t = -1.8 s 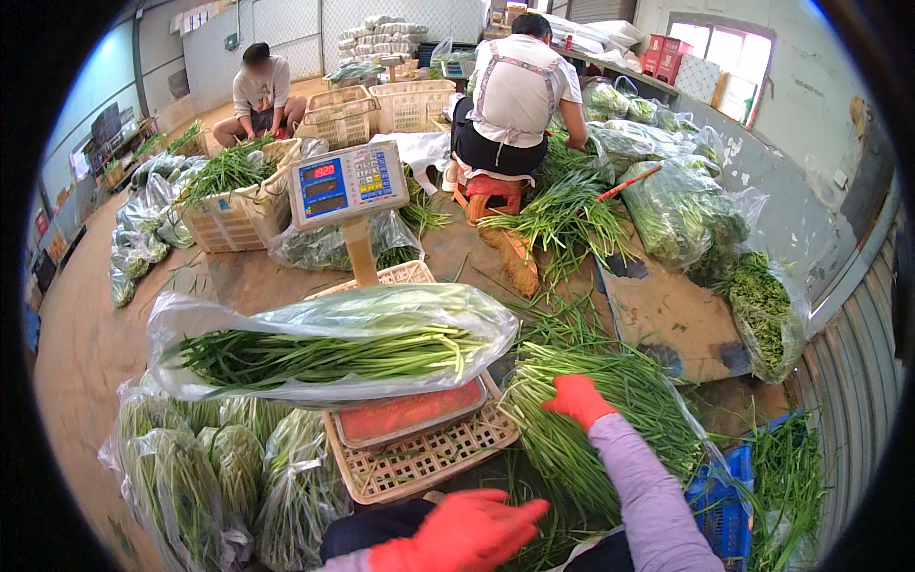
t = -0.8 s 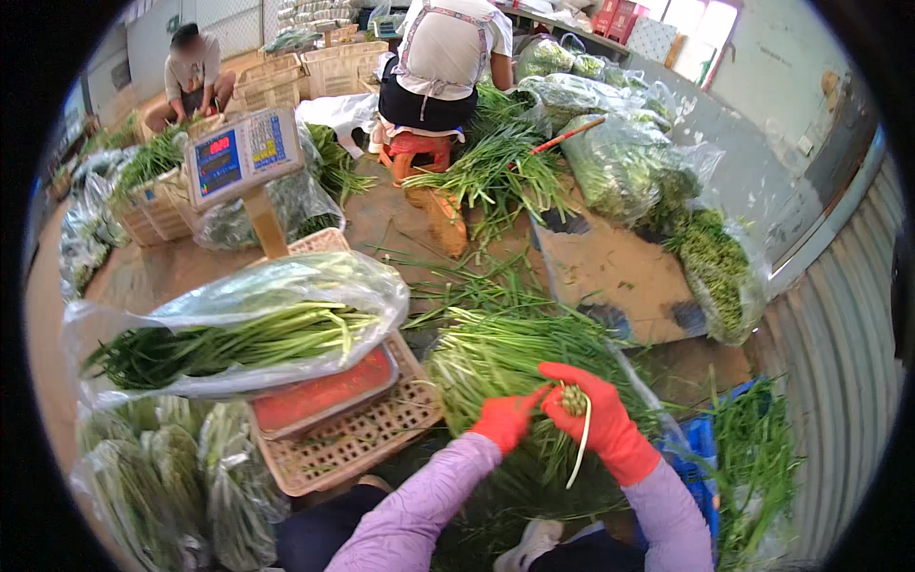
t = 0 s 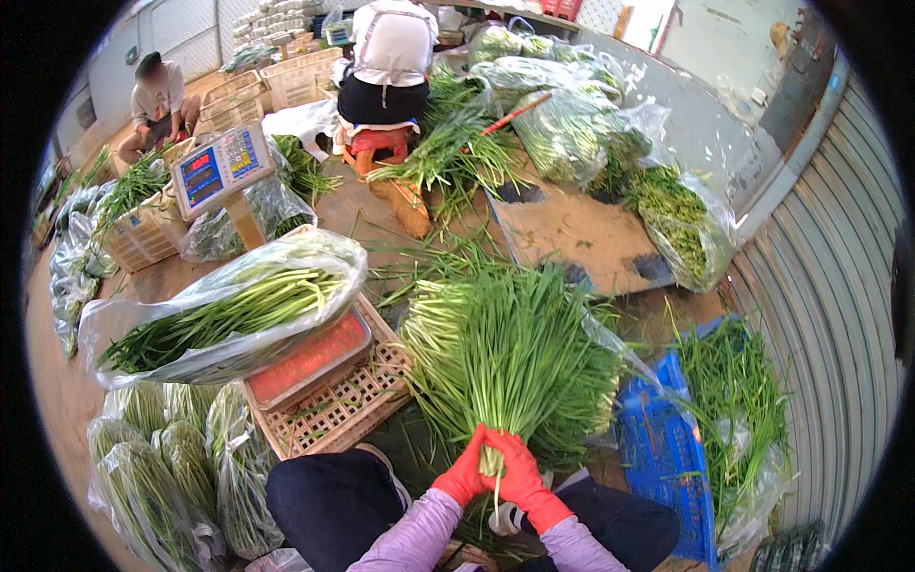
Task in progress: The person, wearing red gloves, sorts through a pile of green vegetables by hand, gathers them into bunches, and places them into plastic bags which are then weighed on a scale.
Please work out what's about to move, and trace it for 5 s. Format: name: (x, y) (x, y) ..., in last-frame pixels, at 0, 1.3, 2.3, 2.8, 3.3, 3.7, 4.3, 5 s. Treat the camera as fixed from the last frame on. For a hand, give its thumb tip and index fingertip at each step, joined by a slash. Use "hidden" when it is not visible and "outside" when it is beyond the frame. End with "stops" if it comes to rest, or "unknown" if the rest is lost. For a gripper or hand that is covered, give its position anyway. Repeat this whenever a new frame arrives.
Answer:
bunch of green chives: (512, 365) (508, 378) (494, 372) (499, 371) (496, 372) (498, 374) (506, 374) (554, 360)
left hand: (481, 426)/(517, 437) (481, 444)/(511, 450) (505, 476)/(506, 470) (504, 474)/(504, 466) (506, 477)/(507, 470) (509, 478)/(507, 468) (514, 475)/(512, 461) (529, 472)/(530, 455)
right hand: (483, 469)/(489, 436) (531, 440)/(525, 439) (507, 433)/(511, 433) (625, 372)/(633, 376) (539, 357)/(544, 366) (523, 392)/(530, 405) (560, 406)/(565, 422) (735, 360)/(726, 356)

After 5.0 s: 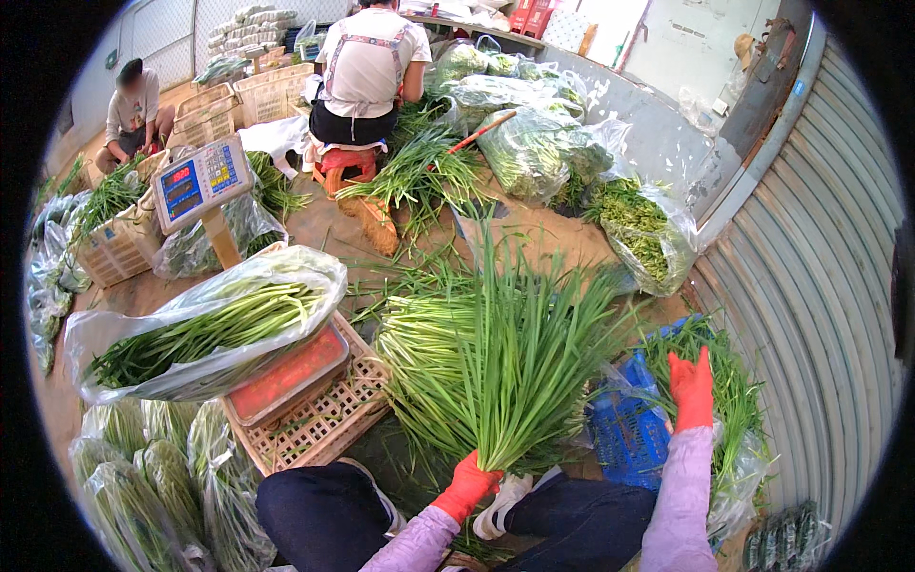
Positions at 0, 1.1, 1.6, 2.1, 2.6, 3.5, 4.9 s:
bunch of green chives: (518, 365) (475, 382) (521, 305) (143, 345) (205, 300) (220, 313) (228, 321)
clear plastic bag of chives: (210, 329) (210, 329) (210, 329) (211, 315) (200, 313) (207, 320) (224, 313)
left hand: (504, 473)/(503, 457) (495, 461)/(489, 451) (360, 416)/(363, 389) (122, 324)/(120, 299) (105, 335)/(101, 304) (97, 382)/(92, 299) (464, 392)/(445, 366)
right hand: (694, 351)/(685, 349) (497, 425)/(474, 435) (516, 336)/(481, 314) (215, 314)/(196, 283) (261, 216)/(268, 208) (266, 168)/(260, 153) (440, 391)/(429, 347)

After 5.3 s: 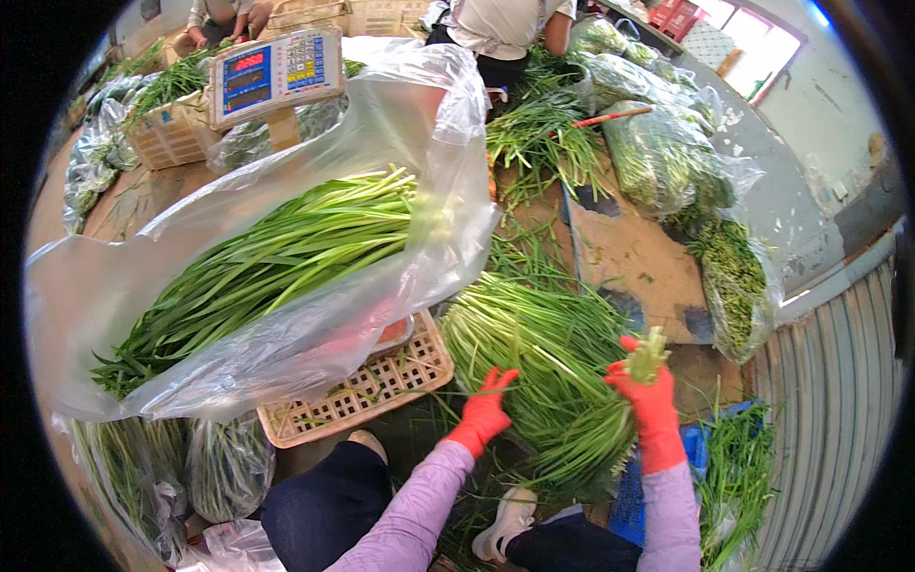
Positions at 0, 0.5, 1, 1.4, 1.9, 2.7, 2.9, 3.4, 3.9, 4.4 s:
large bunch of green chives: (622, 400) (770, 394) (551, 394) (565, 367) (550, 366) stops
small bunch of green chives: hidden hidden hidden hidden (480, 359) (407, 340) (450, 387) (491, 405) (491, 404) (458, 396)
left hand: (504, 416)/(512, 370) (511, 425)/(531, 441) (508, 445)/(537, 454) (544, 465)/(544, 449) (473, 403)/(460, 410) (445, 393)/(447, 385) (485, 425)/(482, 429) (502, 448)/(504, 448) (506, 455)/(494, 448) (471, 456)/(457, 443)
right hand: (617, 376)/(631, 341) (792, 450)/(845, 418) (550, 478)/(562, 465) (576, 427)/(576, 424) (581, 421)/(569, 421) (524, 432)/(507, 432) (559, 432)/(540, 434) (591, 436)/(577, 421) (508, 444)/(505, 432) (593, 411)/(570, 418)

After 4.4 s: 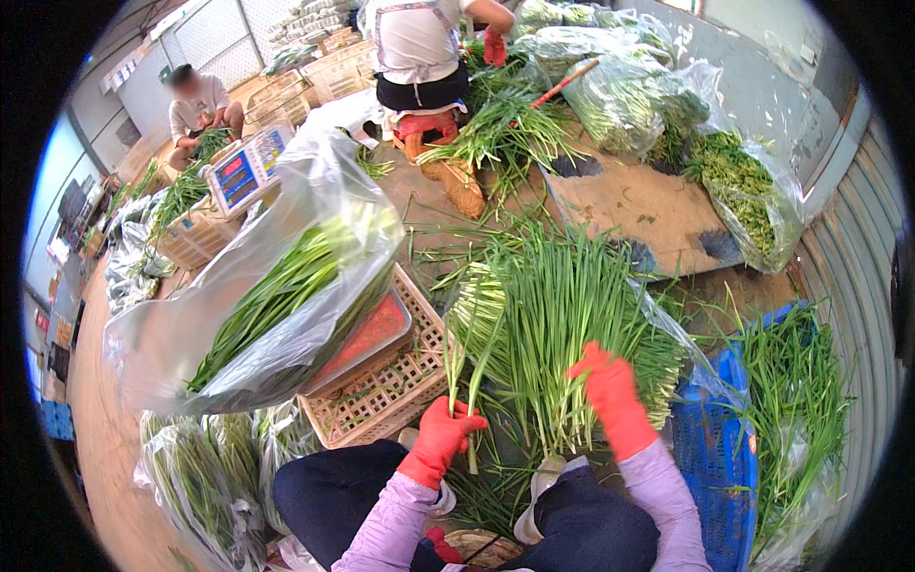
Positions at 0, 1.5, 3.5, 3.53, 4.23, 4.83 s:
large bunch of green chives: (558, 336) (558, 336) (558, 336) (558, 336) (558, 336) (586, 324)
small bunch of green chives: (466, 369) (498, 379) (487, 386) (485, 383) (506, 387) (468, 354)
left hand: (488, 421)/(476, 412) (516, 434)/(509, 420) (525, 436)/(538, 433) (524, 435)/(536, 432) (534, 460)/(541, 462) (493, 412)/(507, 411)
right hand: (593, 354)/(577, 368) (544, 398)/(547, 374) (539, 465)/(519, 464) (538, 471)/(520, 470) (513, 489)/(519, 496) (552, 407)/(568, 413)

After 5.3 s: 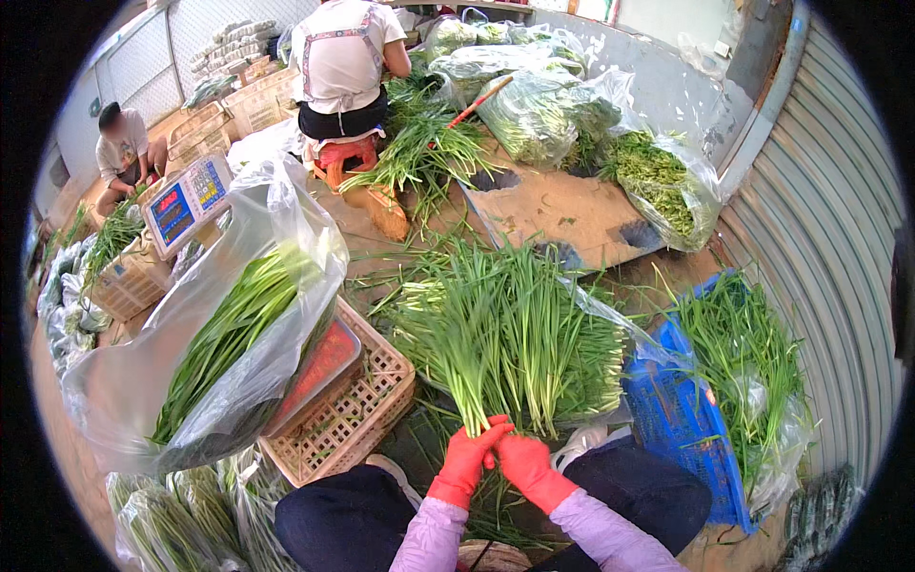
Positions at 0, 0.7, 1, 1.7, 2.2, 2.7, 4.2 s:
large bunch of green chives: (529, 340) (529, 340) (545, 318) (521, 332) stops
small bunch of green chives: (460, 372) (447, 360) (400, 332) (432, 358) (400, 350) (428, 361) (436, 362)
left hand: (504, 424)/(507, 418) (486, 418)/(484, 414) (460, 410)/(459, 392) (477, 424)/(481, 420) (441, 407)/(441, 404) (469, 426)/(467, 421) (481, 424)/(485, 424)
right hand: (516, 440)/(522, 439) (506, 433)/(508, 431) (525, 387)/(538, 391) (468, 396)/(475, 403) (483, 466)/(498, 463) (470, 442)/(466, 452) (502, 454)/(503, 457)

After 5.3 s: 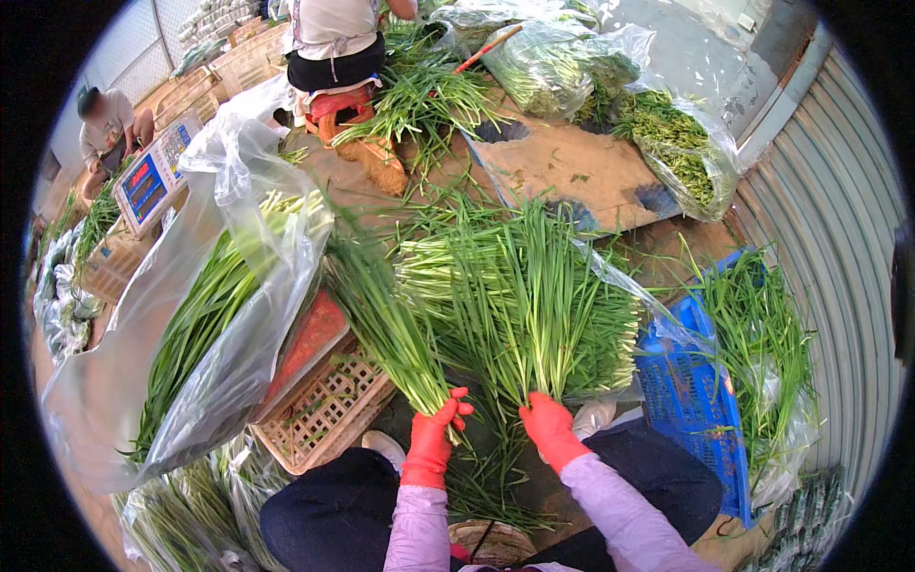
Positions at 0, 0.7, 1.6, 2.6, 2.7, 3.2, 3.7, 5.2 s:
large bunch of green chives: (540, 307) (550, 306) (550, 306) (550, 306) (550, 306) (550, 306) (550, 306) (557, 293)
small bunch of green chives: (396, 336) (452, 339) (404, 335) (400, 336) (401, 337) (415, 338) stops
left hand: (451, 403)/(455, 393) (493, 415)/(492, 404) (454, 406)/(463, 399) (448, 401)/(449, 389) (452, 402)/(451, 388) (471, 404)/(472, 399) (465, 405)/(470, 397) (484, 409)/(483, 392)
right hand: (510, 419)/(528, 409) (503, 385)/(500, 391) (478, 362)/(496, 371) (469, 447)/(472, 436) (479, 437)/(490, 433) (494, 412)/(499, 421) (513, 464)/(516, 459) (534, 383)/(554, 380)

